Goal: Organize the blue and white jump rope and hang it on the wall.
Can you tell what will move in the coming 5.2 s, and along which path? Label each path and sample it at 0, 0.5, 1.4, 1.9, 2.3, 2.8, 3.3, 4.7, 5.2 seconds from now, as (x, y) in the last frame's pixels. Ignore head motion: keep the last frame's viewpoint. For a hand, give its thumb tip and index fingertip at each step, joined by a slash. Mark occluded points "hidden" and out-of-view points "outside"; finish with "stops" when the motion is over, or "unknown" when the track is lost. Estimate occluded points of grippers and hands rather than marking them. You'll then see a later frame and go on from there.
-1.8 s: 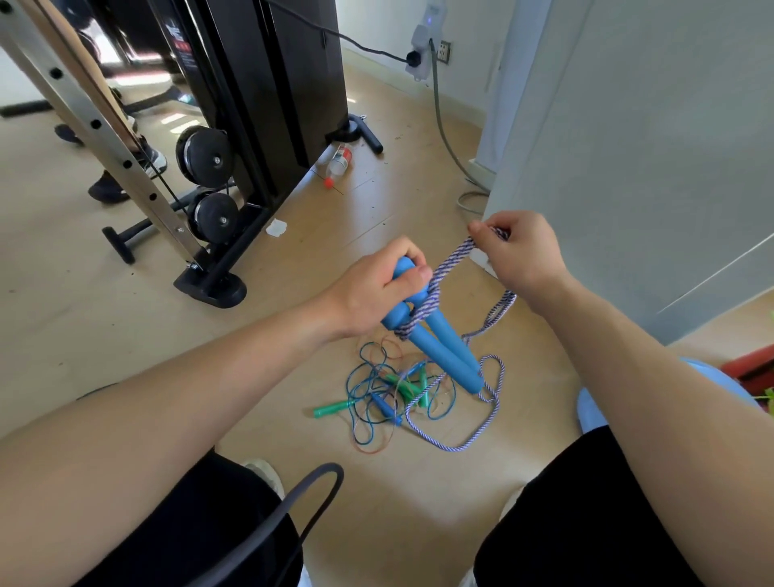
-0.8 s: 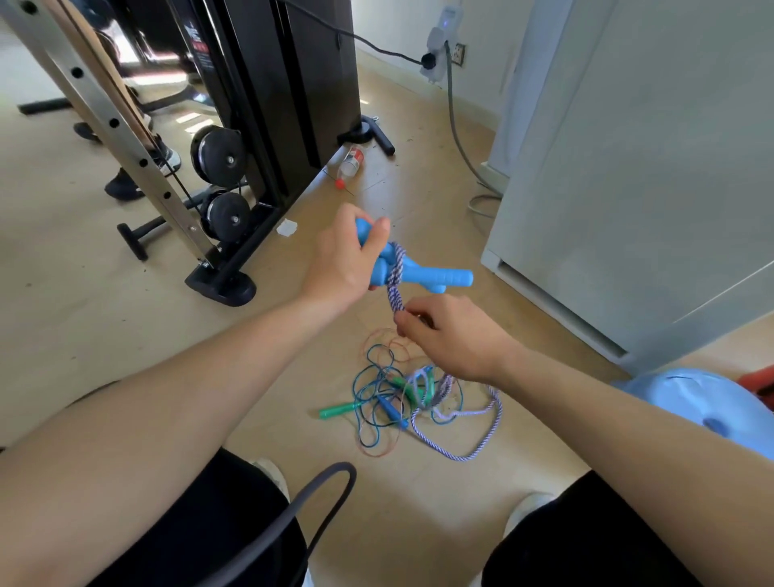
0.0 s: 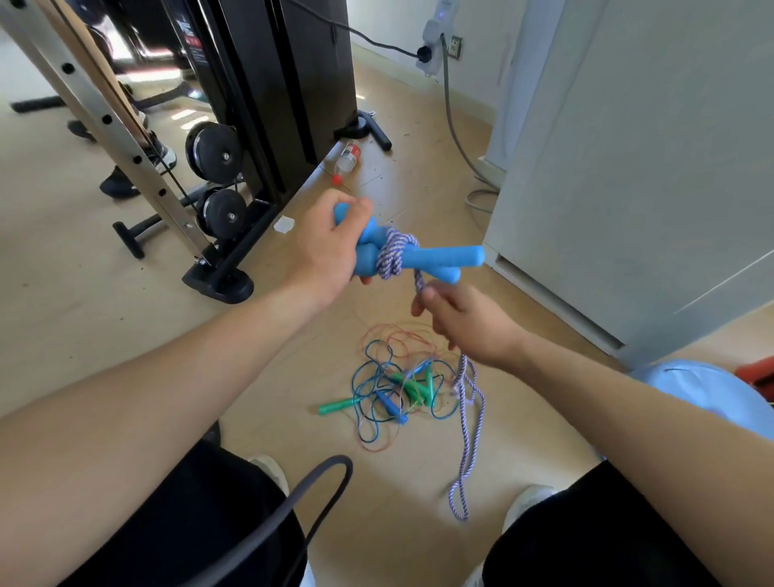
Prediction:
blue and white jump rope with blue handles: (397, 254) (408, 307) (399, 267) (412, 307) (417, 281) (384, 258) (385, 276) (400, 294) (426, 314)
left hand: (365, 203)/(362, 221) (401, 245)/(384, 259) (367, 208)/(358, 229) (414, 241)/(397, 251) (400, 219)/(390, 237) (352, 203)/(344, 222) (363, 217)/(350, 233) (376, 231)/(364, 245) (405, 248)/(397, 261)
right hand: (423, 293)/(417, 316) (424, 287)/(437, 294) (379, 341)/(380, 333) (422, 282)/(437, 290) (425, 283)/(439, 309) (409, 294)/(415, 326) (411, 337)/(442, 353) (416, 314)/(447, 323) (445, 293)/(456, 313)

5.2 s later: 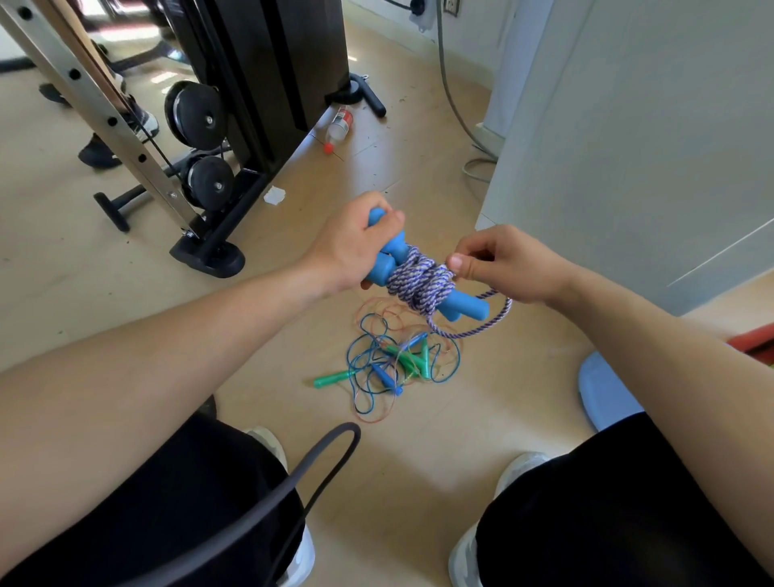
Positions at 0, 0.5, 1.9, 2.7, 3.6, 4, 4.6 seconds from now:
blue and white jump rope with blue handles: (421, 282) (410, 250) (401, 254) (423, 272) (437, 309) (440, 296) (432, 285)
left hand: (398, 212)/(391, 226) (364, 193)/(361, 211) (400, 205)/(377, 200) (402, 241)/(404, 236) (415, 222)/(429, 264) (415, 260)/(417, 257) (417, 266)/(416, 229)
right hand: (440, 260)/(452, 280) (466, 258)/(460, 257) (437, 271)/(415, 272) (441, 244)/(444, 266) (434, 258)/(428, 275) (436, 217)/(419, 233) (436, 234)/(457, 244)

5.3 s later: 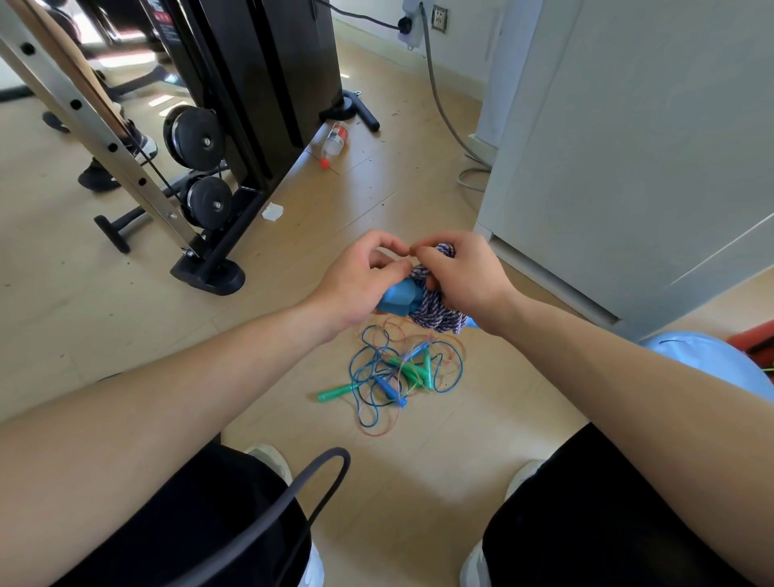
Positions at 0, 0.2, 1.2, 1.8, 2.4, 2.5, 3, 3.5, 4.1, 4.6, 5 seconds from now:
left hand: (409, 261)/(409, 257) (400, 262)/(397, 252) (390, 281)/(393, 262) (397, 278)/(402, 262) (389, 272)/(416, 261) (393, 284)/(418, 262) (385, 286)/(409, 265) (408, 283)/(406, 268) (410, 299)/(419, 255) (420, 295)/(420, 254) (423, 287)/(418, 255)
right hand: (422, 251)/(412, 260) (400, 256)/(403, 268) (394, 283)/(405, 283) (405, 273)/(415, 275) (412, 261)/(425, 265) (413, 261)/(424, 265) (431, 256)/(422, 269) (403, 253)/(419, 275) (408, 247)/(425, 269) (415, 248)/(412, 270) (420, 264)/(412, 274)

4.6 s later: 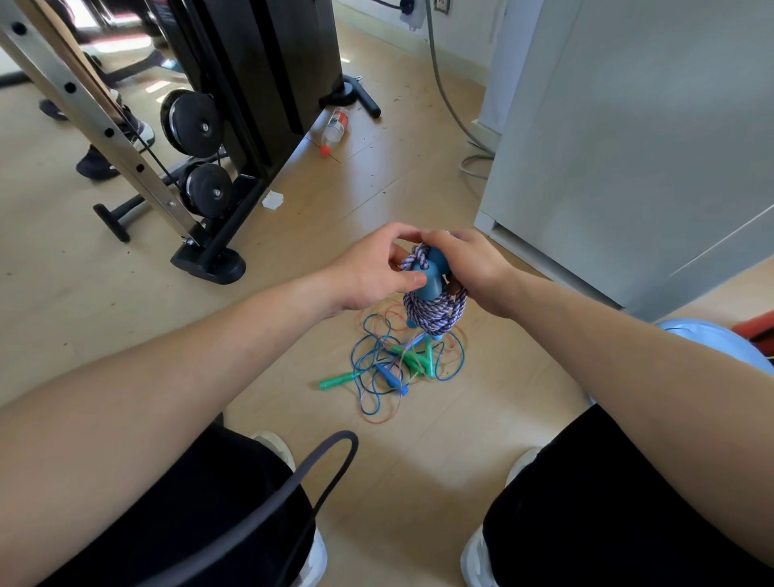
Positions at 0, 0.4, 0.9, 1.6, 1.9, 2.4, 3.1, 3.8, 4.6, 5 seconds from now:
blue and white jump rope with blue handles: (433, 301) (432, 305) (435, 308) (447, 305) (432, 294) (428, 283) (426, 293) (409, 289) outside hidden
left hand: (422, 281)/(422, 239) (425, 273)/(420, 241) (426, 282)/(414, 242) (406, 253)/(404, 264) (415, 237)/(386, 268) (403, 237)/(381, 260) (411, 224)/(392, 245) (400, 192)/(410, 213) (412, 50)/(416, 47) outside
right hand: (417, 233)/(414, 257) (422, 250)/(414, 261) (404, 293)/(415, 241) (428, 295)/(442, 251) (426, 314)/(435, 270) (430, 308)/(431, 264) (421, 299)/(427, 287) (413, 265)/(419, 263) (420, 43)/(429, 65) outside

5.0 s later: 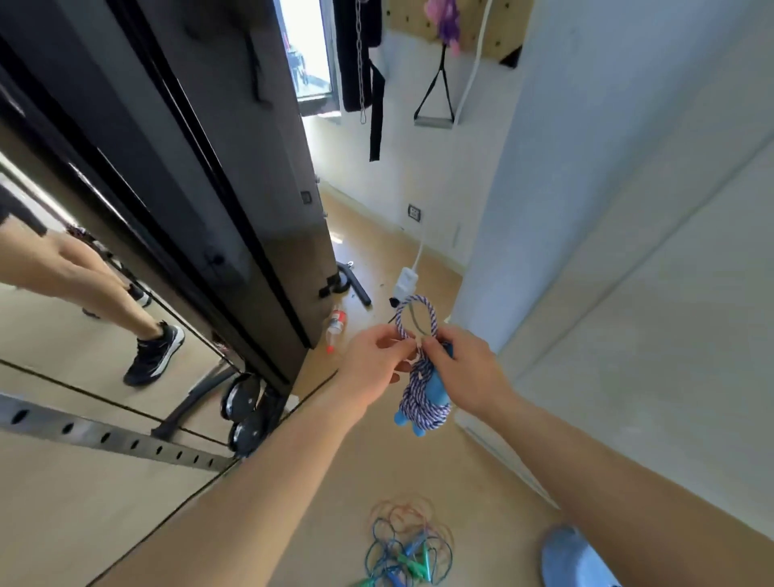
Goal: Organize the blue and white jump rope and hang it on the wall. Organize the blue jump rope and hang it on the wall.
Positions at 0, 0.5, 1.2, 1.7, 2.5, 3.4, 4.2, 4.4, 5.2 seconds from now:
blue and white jump rope with blue handles: (423, 393) (410, 240) (407, 1) (459, 18) (490, 31) (494, 32) (494, 32) hidden hidden
left hand: (411, 339)/(416, 340) (397, 158)/(399, 161) outside outside outside (367, 56)/(368, 49) (378, 273)/(370, 283) (412, 423)/(400, 442) outside/(364, 574)
right hand: (426, 335)/(430, 357) (421, 148)/(423, 188) outside outside outside/(501, 12) (403, 34)/(409, 31) (420, 272)/(419, 252) (452, 411)/(453, 387) (411, 559)/(410, 548)

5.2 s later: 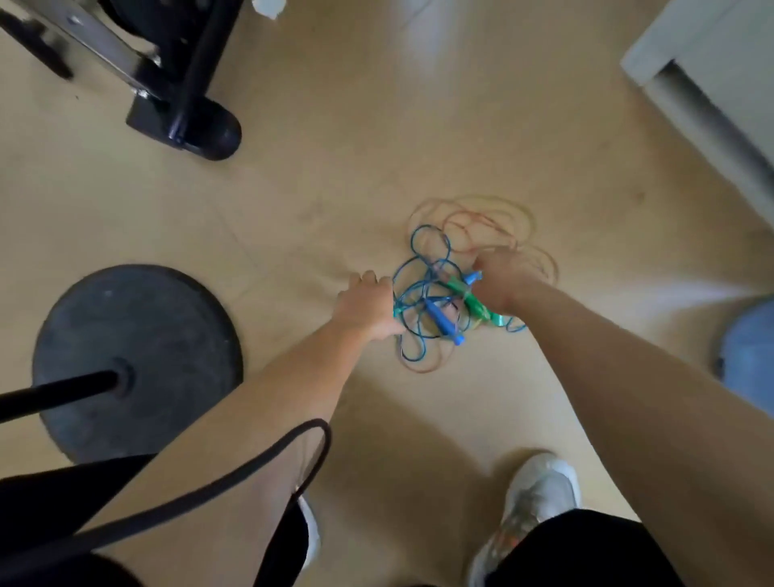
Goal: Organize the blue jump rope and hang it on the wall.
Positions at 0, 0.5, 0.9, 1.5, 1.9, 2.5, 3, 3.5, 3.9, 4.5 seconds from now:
blue jump rope with green handles: (417, 297) (418, 294) (410, 344) (649, 403) (506, 210) (439, 411) (447, 330) (480, 410) (342, 271) (549, 278)
left hand: (405, 329)/(385, 296) (390, 317)/(398, 295) (360, 286)/(373, 263) (549, 382)/(546, 273) (520, 186)/(523, 206) (361, 290)/(313, 324) (381, 224)/(349, 255) (468, 283)/(495, 249) (275, 177)/(272, 214) (410, 164)/(361, 198)
right hand: (479, 284)/(476, 272) (469, 280)/(469, 269) (402, 311)/(419, 319) (608, 372)/(629, 367) (506, 237)/(515, 267) (636, 311)/(644, 324) (530, 258)/(586, 293) (487, 301)/(498, 337) (685, 240)/(699, 285) (665, 246)/(698, 293)

